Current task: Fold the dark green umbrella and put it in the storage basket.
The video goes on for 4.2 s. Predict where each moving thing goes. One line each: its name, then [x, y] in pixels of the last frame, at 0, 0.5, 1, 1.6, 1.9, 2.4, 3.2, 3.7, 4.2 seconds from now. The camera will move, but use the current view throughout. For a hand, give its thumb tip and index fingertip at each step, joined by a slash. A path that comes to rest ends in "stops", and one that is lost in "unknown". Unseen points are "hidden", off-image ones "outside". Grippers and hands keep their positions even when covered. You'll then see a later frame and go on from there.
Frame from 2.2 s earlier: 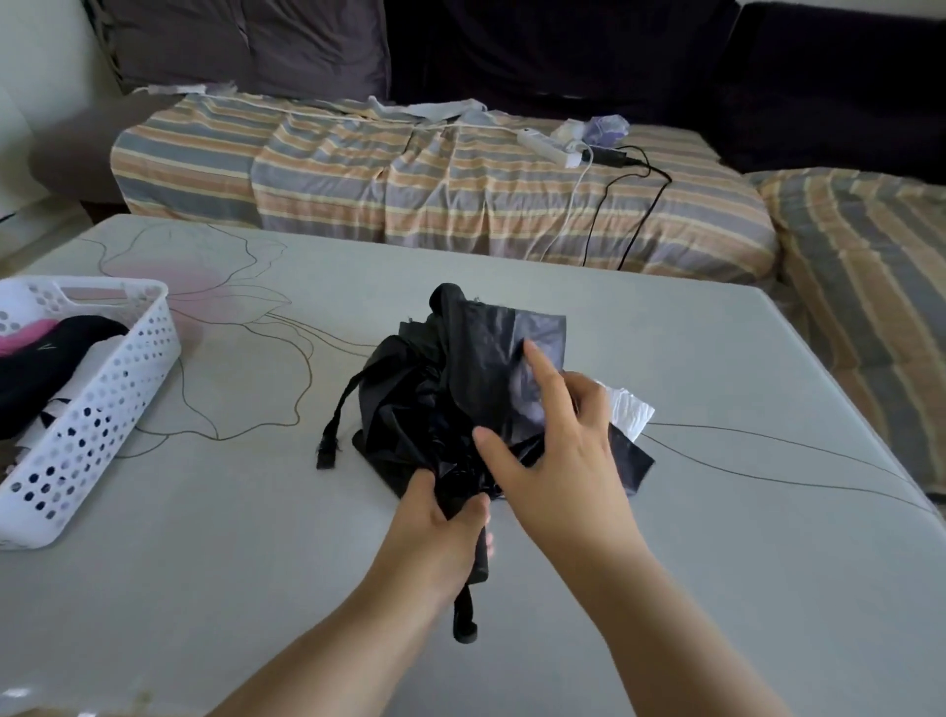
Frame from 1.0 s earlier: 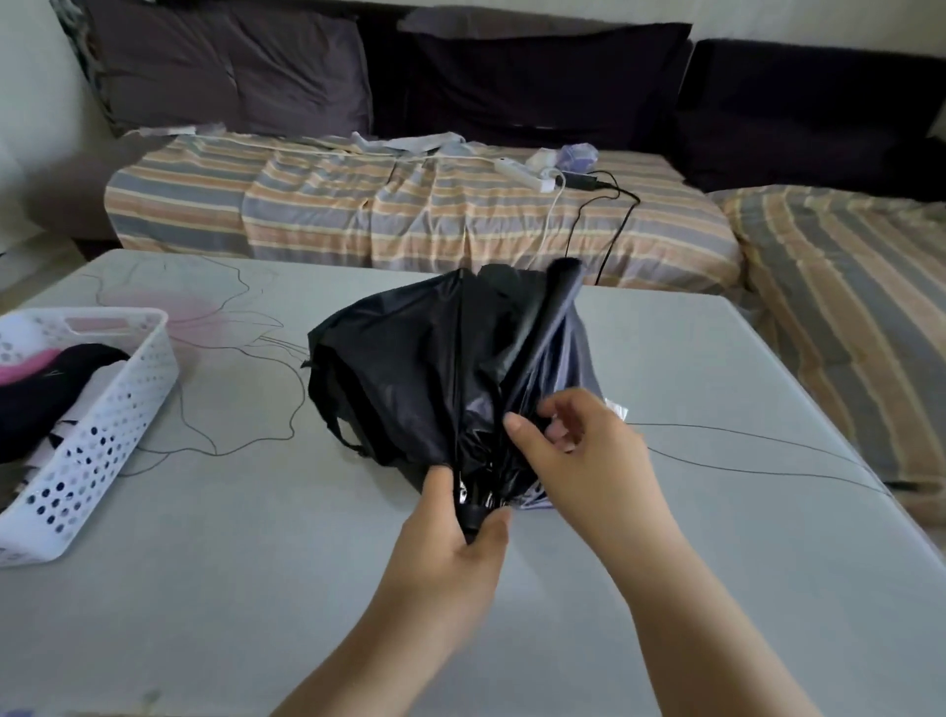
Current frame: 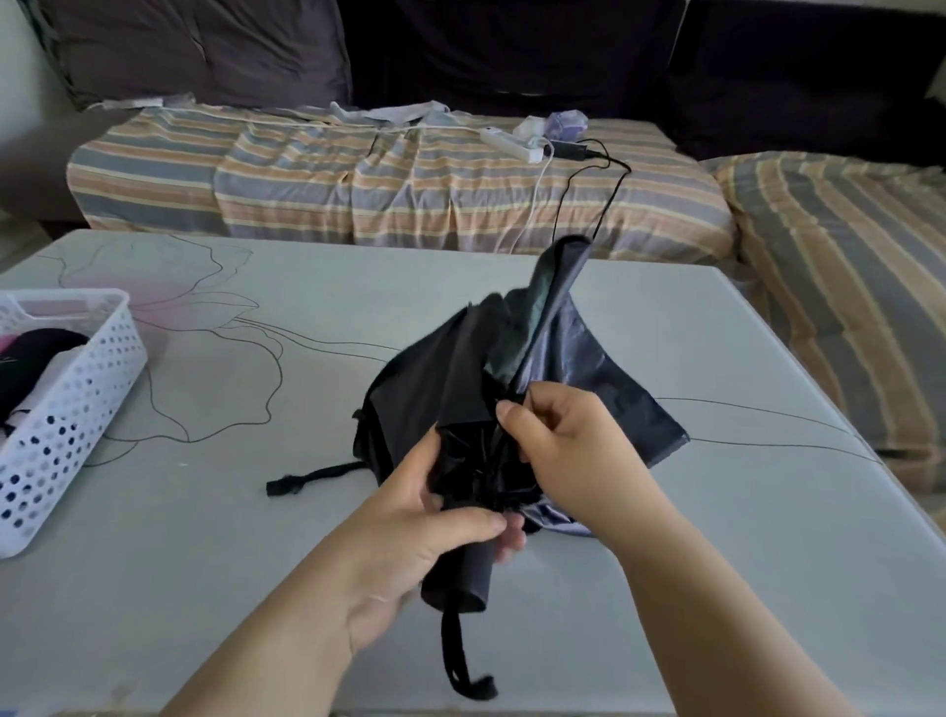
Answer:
dark green and black folding umbrella: [488, 399] [467, 408] [462, 403] [442, 384] [437, 388] [430, 375] [424, 360] [424, 366] [433, 369]
left hand: [509, 524]/[503, 434] [504, 521]/[509, 440] [494, 495]/[466, 408] [461, 445]/[432, 370] [454, 439]/[401, 339] [437, 427]/[413, 346] [435, 416]/[384, 342] [441, 419]/[377, 335] [445, 425]/[365, 321]
right hand: [499, 398]/[540, 438] [489, 407]/[501, 452] [483, 425]/[496, 458] [496, 422]/[515, 376] [563, 383]/[542, 363] [590, 410]/[572, 373] [526, 377]/[519, 373] [510, 372]/[486, 384] [563, 341]/[525, 337]

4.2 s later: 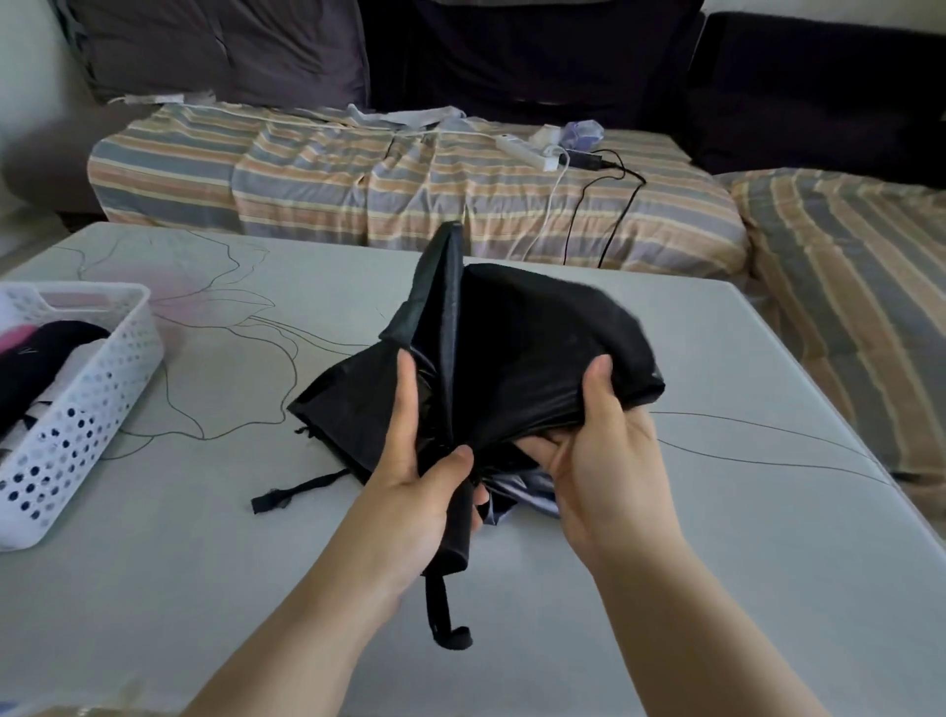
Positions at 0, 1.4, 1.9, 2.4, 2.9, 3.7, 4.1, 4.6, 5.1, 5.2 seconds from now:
dark green and black folding umbrella: [458, 377] [457, 372] [456, 355] [451, 355] [448, 355] [452, 365] [451, 367] [453, 363] [456, 369] [474, 379]
left hand: [468, 434]/[396, 327] [464, 425]/[472, 456] [447, 428]/[459, 447] [438, 423]/[447, 446] [445, 436]/[450, 455] [456, 433]/[475, 459] [468, 447]/[482, 456] [468, 458]/[476, 463] [475, 459]/[482, 491] [488, 472]/[494, 494]
right hand: [590, 354]/[550, 349] [534, 411]/[554, 338] [625, 379]/[625, 344] [581, 381]/[586, 373] [651, 370]/[673, 356] [488, 439]/[490, 457] [483, 436]/[481, 455] [473, 463]/[477, 478] [472, 398]/[482, 386] [469, 417]/[512, 405]

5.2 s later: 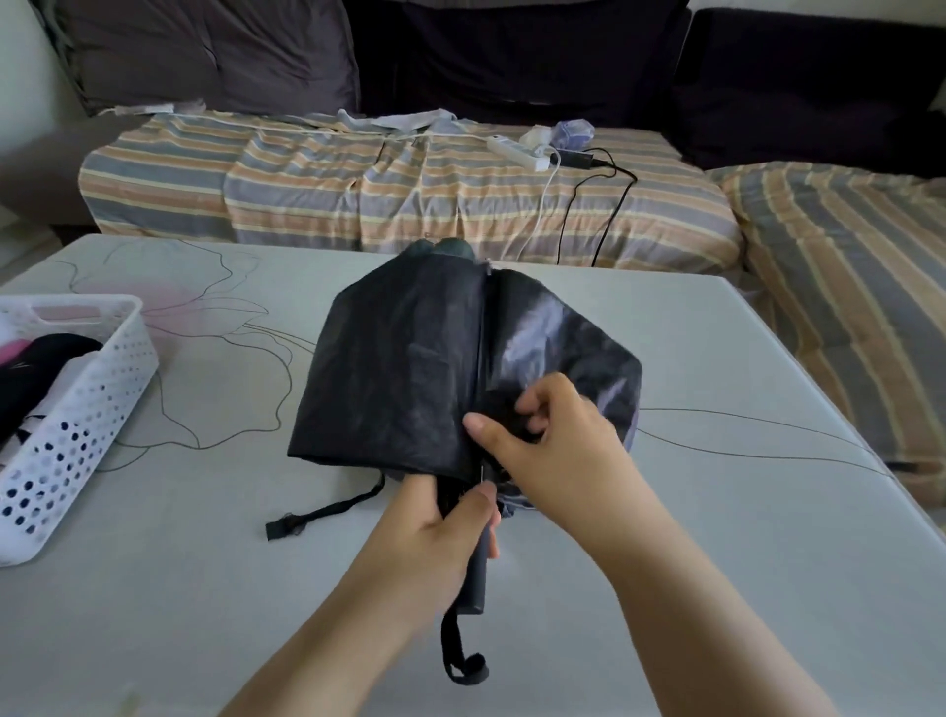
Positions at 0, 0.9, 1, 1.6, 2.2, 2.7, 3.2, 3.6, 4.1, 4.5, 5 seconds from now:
dark green and black folding umbrella: [466, 381] [536, 343] [542, 341] [544, 347] [531, 340] [541, 340] [584, 327] [596, 341] [617, 322] [610, 316] [575, 316]
left hand: [482, 474]/[488, 497] [540, 515]/[478, 431] [547, 531]/[493, 463] [524, 475]/[502, 494] [485, 471]/[458, 463] [477, 460]/[456, 470] [502, 474]/[513, 510] [511, 490]/[505, 499] [556, 510]/[531, 494] [535, 513]/[526, 497] [516, 497]/[508, 504]
right hand: [460, 420]/[504, 406] [498, 386]/[580, 332] [503, 386]/[586, 328] [494, 394]/[588, 340] [486, 397]/[593, 340] [488, 408]/[602, 346] [538, 374]/[623, 325] [521, 403]/[570, 373] [542, 383]/[587, 346] [533, 385]/[577, 339] [508, 390]/[547, 351]

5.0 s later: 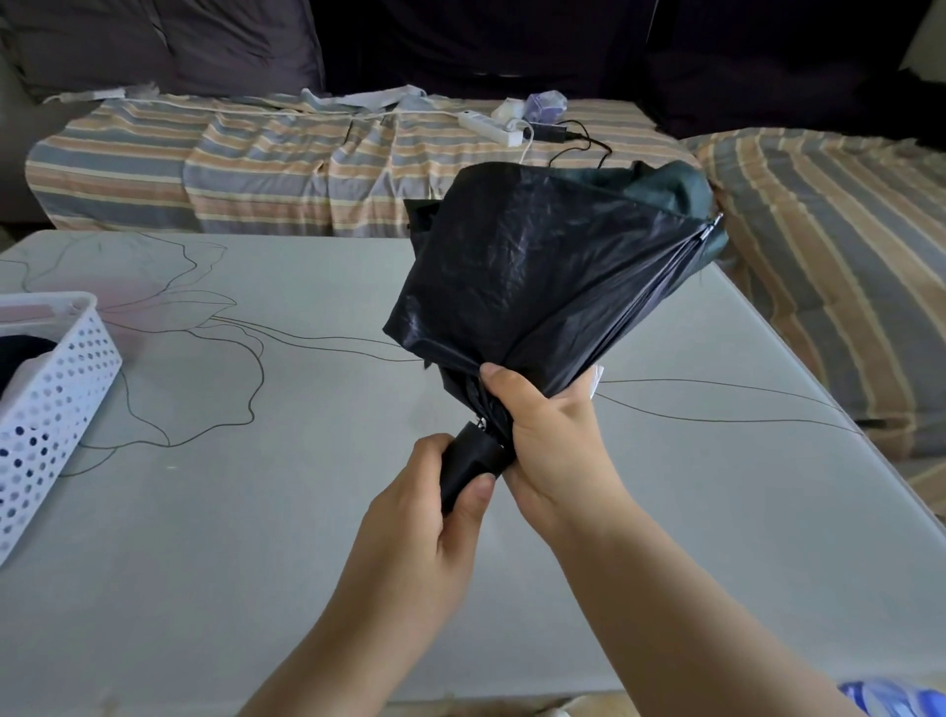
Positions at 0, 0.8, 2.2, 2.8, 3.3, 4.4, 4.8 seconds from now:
dark green and black folding umbrella: [540, 288] [468, 310] [461, 410] [435, 354] [433, 402] [445, 412] [443, 429]
left hand: [487, 474]/[478, 482] [471, 403]/[426, 325] [427, 434]/[437, 488] [389, 407]/[413, 399] [403, 448]/[413, 424] [448, 492]/[405, 443] [441, 469]/[412, 435]
right hand: [476, 368]/[515, 326] [454, 362]/[505, 301] [565, 401]/[557, 438] [529, 364]/[495, 384] [517, 387]/[491, 411] [406, 429]/[371, 452] [528, 413]/[516, 387]

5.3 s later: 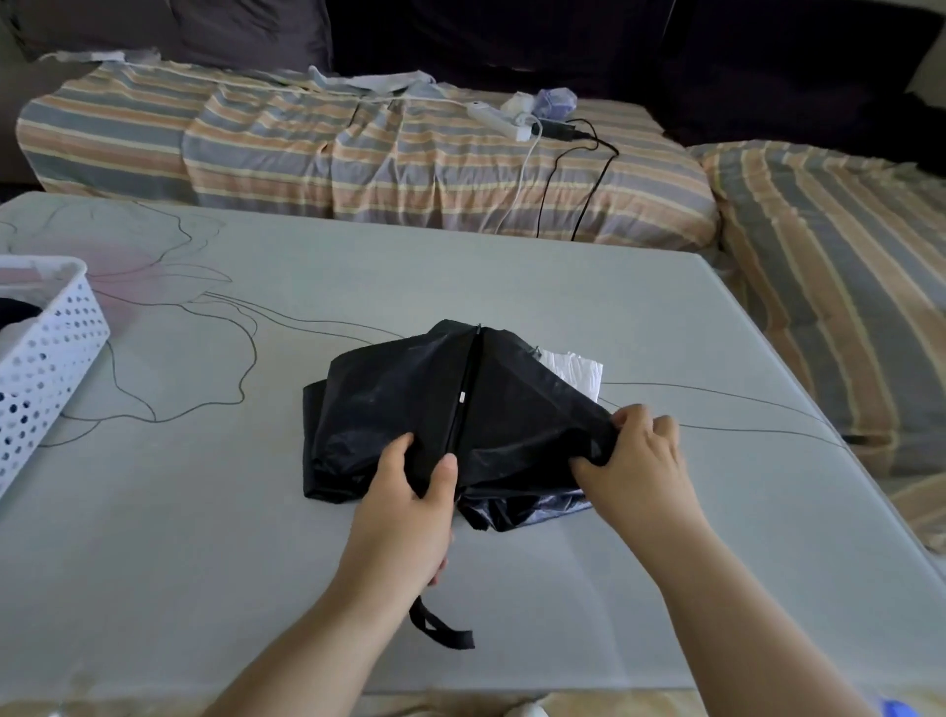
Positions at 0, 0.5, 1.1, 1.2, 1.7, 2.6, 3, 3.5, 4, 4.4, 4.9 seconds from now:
dark green and black folding umbrella: [455, 421] [445, 315] [417, 296] [425, 301] [491, 328] [471, 313] [451, 311] [452, 308] [445, 328] [444, 339] [445, 349]
left hand: [446, 451]/[414, 422] [409, 398]/[391, 368] [391, 392]/[365, 351] [407, 400]/[369, 352] [466, 413]/[428, 362] [460, 426]/[433, 351] [435, 411]/[415, 347] [394, 377]/[383, 324] [383, 394]/[374, 335] [388, 401]/[383, 340] [390, 402]/[388, 349]
right hand: [573, 454]/[606, 425] [611, 349]/[613, 361] [587, 334]/[635, 337] [474, 344]/[532, 324] [470, 369]/[527, 357] [480, 353]/[522, 331] [542, 356]/[542, 365] [599, 367]/[569, 312] [611, 376]/[585, 337] [593, 378]/[589, 389] [527, 428]/[522, 413]

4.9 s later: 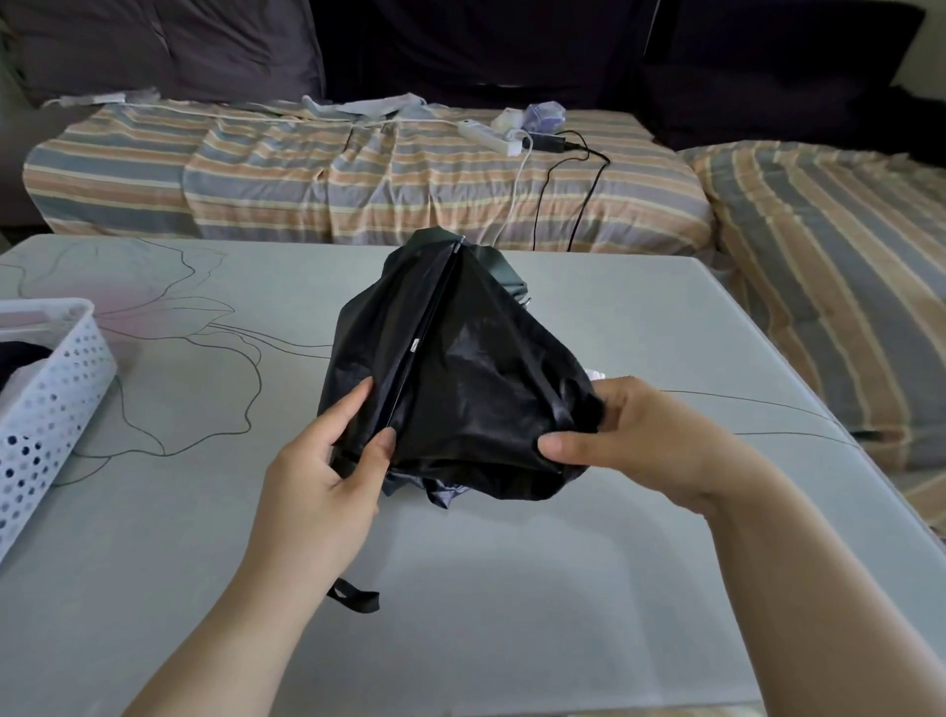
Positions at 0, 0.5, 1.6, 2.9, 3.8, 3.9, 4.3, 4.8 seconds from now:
dark green and black folding umbrella: [443, 373] [435, 370] [430, 341] [419, 314] [495, 350] [492, 348] [490, 332] [459, 352]
left hand: [392, 428]/[387, 376] [387, 426]/[382, 382] [381, 415]/[366, 356] [397, 420]/[403, 456] [496, 495]/[489, 412] [494, 505]/[495, 417] [474, 437]/[454, 370] [405, 404]/[434, 437]
right hand: [528, 448]/[523, 432] [539, 379]/[485, 368] [579, 351]/[526, 372] [399, 352]/[374, 312] [478, 375]/[603, 294] [475, 381]/[598, 302] [471, 358]/[559, 281] [525, 377]/[510, 396]

